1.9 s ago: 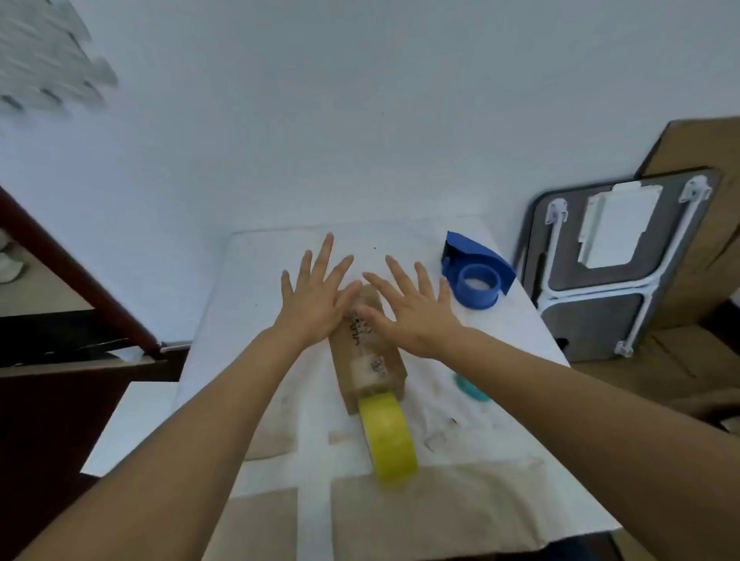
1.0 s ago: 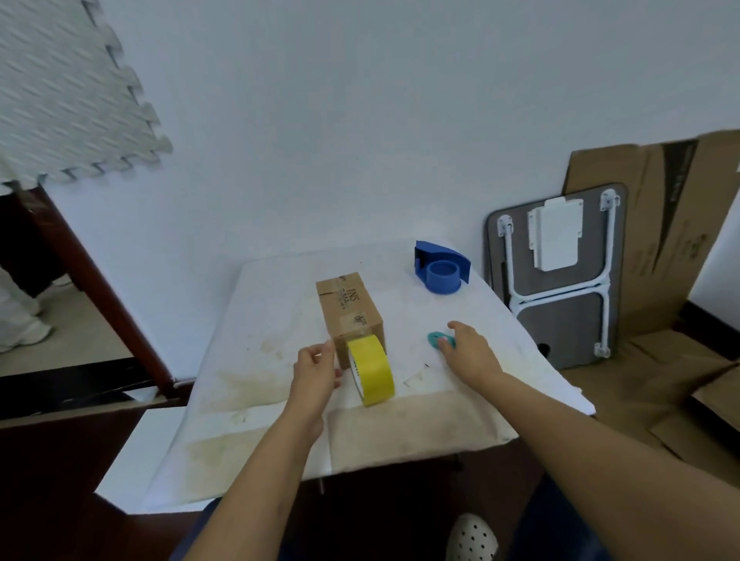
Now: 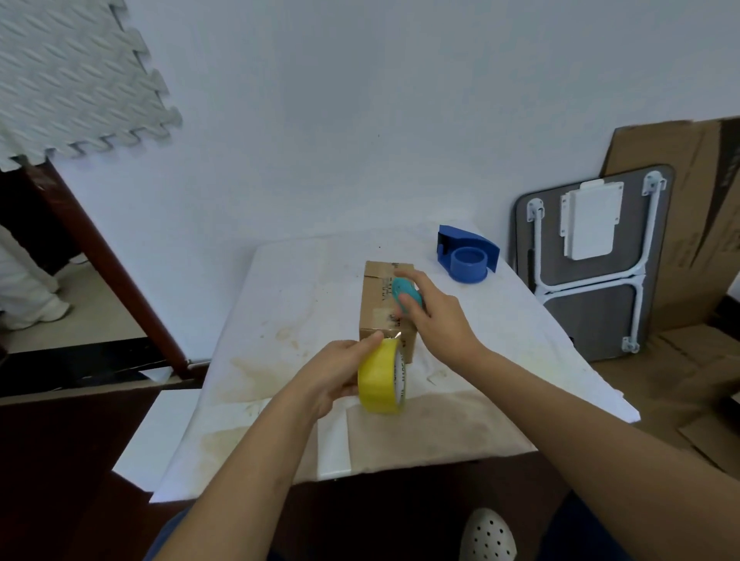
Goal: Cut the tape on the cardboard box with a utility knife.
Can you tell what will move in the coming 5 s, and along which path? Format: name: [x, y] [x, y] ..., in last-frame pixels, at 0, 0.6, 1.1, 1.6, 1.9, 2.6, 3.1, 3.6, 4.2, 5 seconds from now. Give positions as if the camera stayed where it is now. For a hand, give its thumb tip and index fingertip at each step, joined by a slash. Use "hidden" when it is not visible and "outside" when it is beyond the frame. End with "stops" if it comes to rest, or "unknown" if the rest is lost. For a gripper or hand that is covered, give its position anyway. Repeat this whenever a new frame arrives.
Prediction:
yellow tape roll: [382, 375] [381, 376] [379, 381] [377, 389] [377, 400] [376, 387] [376, 395] [378, 392] [381, 392] [382, 396]
small teal utility knife: [406, 293] [396, 296] [395, 295] [395, 295] [396, 294] [395, 298] [394, 298] [394, 296] [440, 303] [407, 323]
left hand: [384, 329]/[385, 348] [386, 337]/[382, 349] [388, 339]/[388, 353] [391, 346]/[386, 361] [389, 356]/[391, 366] [386, 344]/[391, 350] [392, 348]/[392, 359] [387, 347]/[394, 360] [388, 351]/[399, 359] [388, 351]/[400, 359]
right hand: [403, 292]/[397, 271] [381, 324]/[379, 311] [381, 326]/[380, 311] [381, 328]/[380, 313] [381, 325]/[382, 309] [379, 336]/[381, 309] [379, 336]/[380, 311] [379, 334]/[380, 310] [438, 302]/[437, 287] [399, 319]/[401, 327]

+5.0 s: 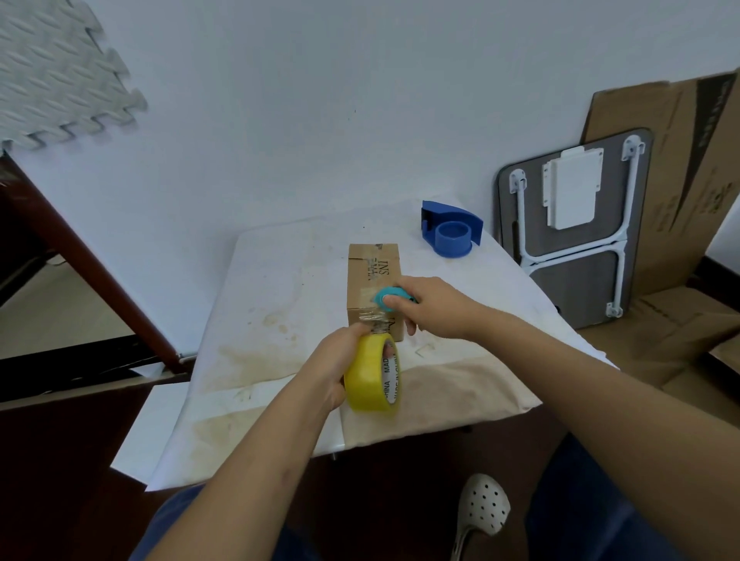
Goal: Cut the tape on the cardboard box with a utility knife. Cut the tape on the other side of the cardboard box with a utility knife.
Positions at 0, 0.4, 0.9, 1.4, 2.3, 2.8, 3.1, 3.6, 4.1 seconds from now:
yellow tape roll: [372, 372] [372, 373] [369, 372] [367, 371] [336, 387] [470, 339] [468, 305] [473, 306] [453, 303]
small teal utility knife: [392, 298] [387, 307] [379, 314] [377, 319] [390, 289] [523, 298] [548, 302] [519, 294] [417, 296]
left hand: [375, 327]/[388, 334] [374, 329]/[380, 335] [374, 329]/[377, 335] [370, 330]/[378, 339] [356, 333]/[351, 340] [482, 320]/[477, 313] [479, 312]/[481, 303] [475, 306]/[480, 291] [345, 298]/[351, 287]
right hand: [384, 295]/[387, 303] [379, 308]/[393, 309] [372, 313]/[382, 312] [376, 314]/[385, 313] [379, 287]/[380, 294] [527, 291]/[512, 299] [554, 296]/[535, 302] [522, 288]/[507, 298] [419, 288]/[409, 301]

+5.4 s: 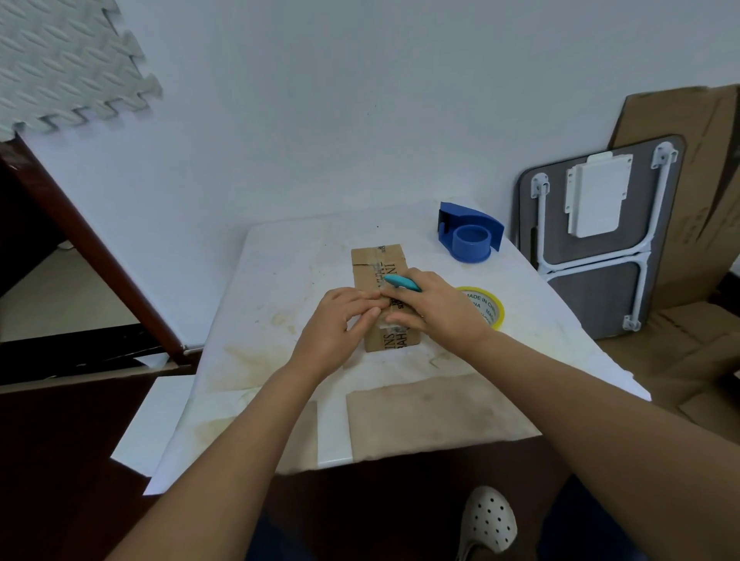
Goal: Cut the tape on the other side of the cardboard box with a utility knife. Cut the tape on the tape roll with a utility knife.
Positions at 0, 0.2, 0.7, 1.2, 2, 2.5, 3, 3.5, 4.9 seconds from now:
yellow tape roll: [475, 313] [475, 313] [475, 313] [475, 313] [475, 313] [483, 319] [516, 367] [491, 358] [484, 375]
small teal utility knife: [401, 282] [400, 284] [401, 288] [416, 273] [447, 251] [484, 304] [509, 319] [497, 347] [482, 337]
left hand: [376, 307]/[387, 298] [376, 306]/[386, 297] [398, 325]/[385, 305] [388, 329]/[390, 293] [388, 317]/[389, 285] [399, 321]/[404, 277] [501, 380]/[489, 313] [473, 357]/[475, 335] [433, 343]/[444, 307]
right hand: [387, 313]/[384, 285] [386, 315]/[384, 287] [395, 327]/[384, 285] [399, 321]/[394, 264] [424, 282]/[422, 249] [482, 334]/[466, 318] [480, 318]/[472, 330] [500, 320]/[469, 326] [482, 372]/[464, 373]

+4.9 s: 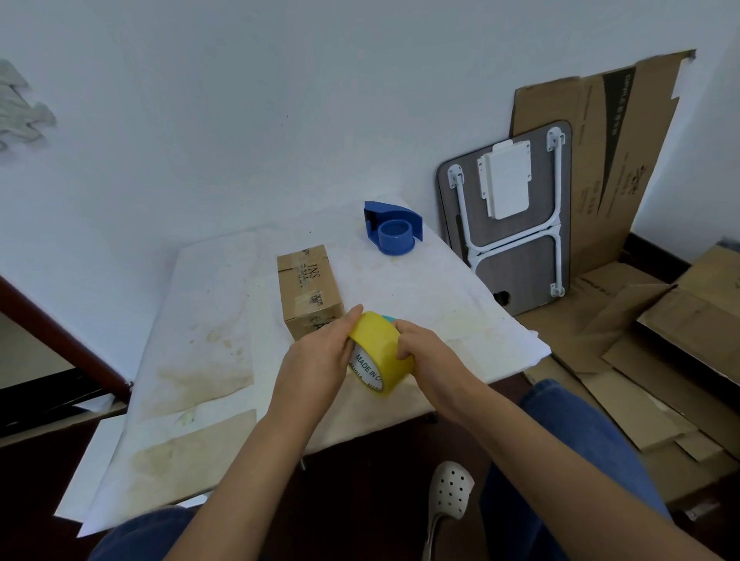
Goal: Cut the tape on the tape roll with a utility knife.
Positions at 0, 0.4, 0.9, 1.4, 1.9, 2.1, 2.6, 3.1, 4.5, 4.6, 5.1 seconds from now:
yellow tape roll: [379, 352] [373, 348] [371, 348] [360, 340] [373, 354] [387, 373] [392, 388] [393, 390] [400, 386] [401, 378] [385, 329]
small teal utility knife: [391, 320] [389, 318] [387, 315] [385, 311] [395, 308] [398, 301] [397, 303] [401, 305] [401, 298] [407, 284] [422, 316]
left hand: [353, 334]/[360, 299] [340, 344]/[361, 302] [348, 326]/[362, 290] [332, 319]/[347, 298] [359, 342]/[367, 303] [373, 332]/[383, 343] [381, 368]/[405, 372] [397, 366]/[407, 367] [368, 391]/[408, 371] [371, 391]/[405, 367] [378, 338]/[373, 309]
right hand: [390, 351]/[383, 356] [372, 346]/[361, 332] [373, 354]/[355, 330] [373, 347]/[355, 332] [385, 305]/[403, 344] [406, 294]/[399, 338] [401, 302]/[393, 340] [406, 306]/[398, 340] [401, 298]/[396, 335] [409, 289]/[396, 318] [384, 347]/[392, 330]

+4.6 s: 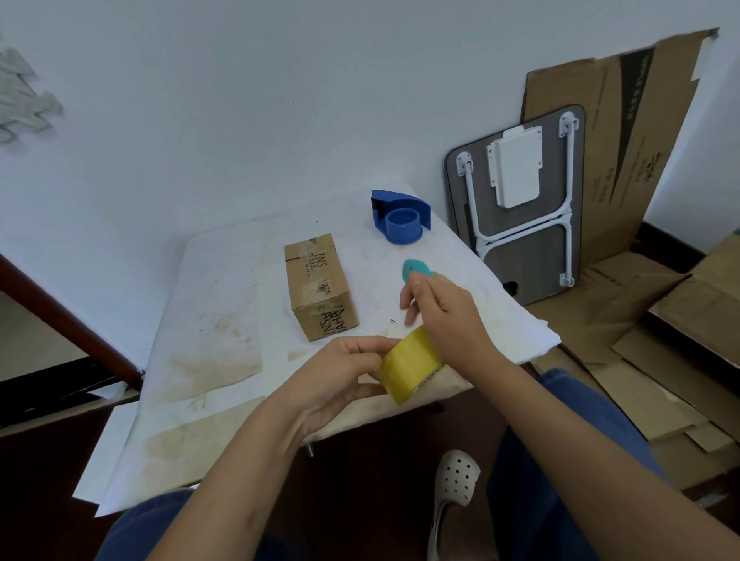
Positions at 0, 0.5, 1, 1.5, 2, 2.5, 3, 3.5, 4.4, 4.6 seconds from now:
yellow tape roll: [410, 364] [394, 316] [397, 329] [397, 328] [395, 341] stops
small teal utility knife: [415, 272] [430, 305] [429, 315] [432, 309] [430, 321] [434, 291] [426, 287] [431, 273] [420, 274] [419, 277]
left hand: [379, 379]/[413, 355] [386, 326]/[381, 297] [370, 323]/[366, 323] [385, 329]/[383, 332] [387, 321]/[384, 323] [386, 314]/[383, 314] [382, 306]/[375, 292] [381, 309]/[380, 306] [386, 307]/[389, 297] [388, 307]/[391, 300]
right hand: [417, 277]/[404, 307] [392, 335]/[400, 318] [395, 346]/[398, 329] [400, 336]/[401, 320] [397, 340]/[399, 322] [395, 321]/[398, 304] [403, 308]/[404, 308] [402, 304]/[398, 278] [394, 309]/[397, 301] [395, 310]/[400, 307]

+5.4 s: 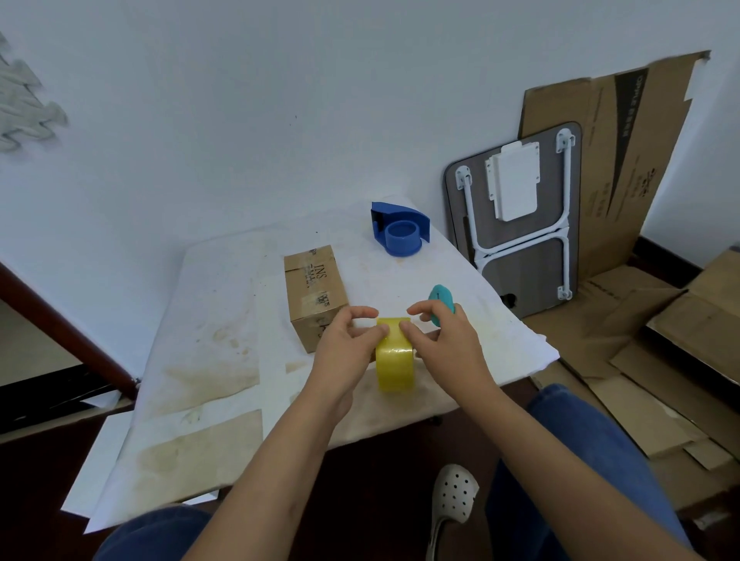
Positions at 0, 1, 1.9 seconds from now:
yellow tape roll: [394, 355] [422, 305] [428, 303]
small teal utility knife: [441, 303] [425, 276] [424, 308]
left hand: [385, 325]/[381, 313] [329, 325]/[345, 316] [330, 325]/[348, 316]
right hand: [404, 317]/[408, 307] [423, 300]/[407, 292] [437, 285]/[429, 275]

